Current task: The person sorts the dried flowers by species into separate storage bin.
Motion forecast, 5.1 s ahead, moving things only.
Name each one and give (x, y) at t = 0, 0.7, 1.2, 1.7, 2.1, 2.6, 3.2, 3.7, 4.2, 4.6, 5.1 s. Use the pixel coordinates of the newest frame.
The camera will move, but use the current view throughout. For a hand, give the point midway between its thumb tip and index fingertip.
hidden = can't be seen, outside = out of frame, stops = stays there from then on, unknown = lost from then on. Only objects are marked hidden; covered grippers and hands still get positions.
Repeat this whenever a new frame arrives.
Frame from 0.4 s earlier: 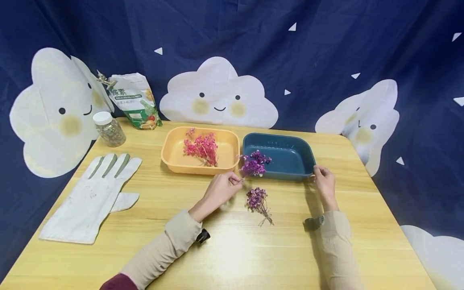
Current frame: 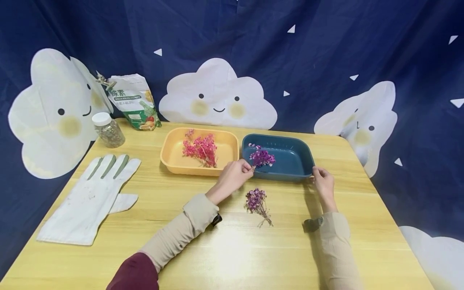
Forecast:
deep purple dried flower sprig: (262, 159) (276, 150) (276, 162) stops
pale purple dried flower sprig: (257, 203) (257, 203) (257, 203) (257, 203) (257, 203) (257, 201) (259, 197) (259, 195) (268, 201) (274, 197) (278, 186)
left hand: (251, 172) (265, 162) (266, 163) (267, 178) (267, 203) (269, 222) (257, 221) (253, 218) (250, 212) (255, 205) (261, 189)

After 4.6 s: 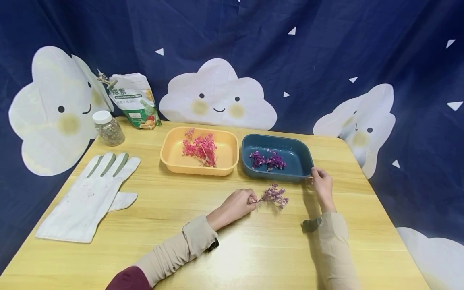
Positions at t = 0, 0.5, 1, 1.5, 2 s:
pale purple dried flower sprig: (273, 197) (277, 186) (276, 161) (272, 162) (271, 162)
left hand: (255, 204) (261, 189) (263, 165) (263, 157) (259, 163)

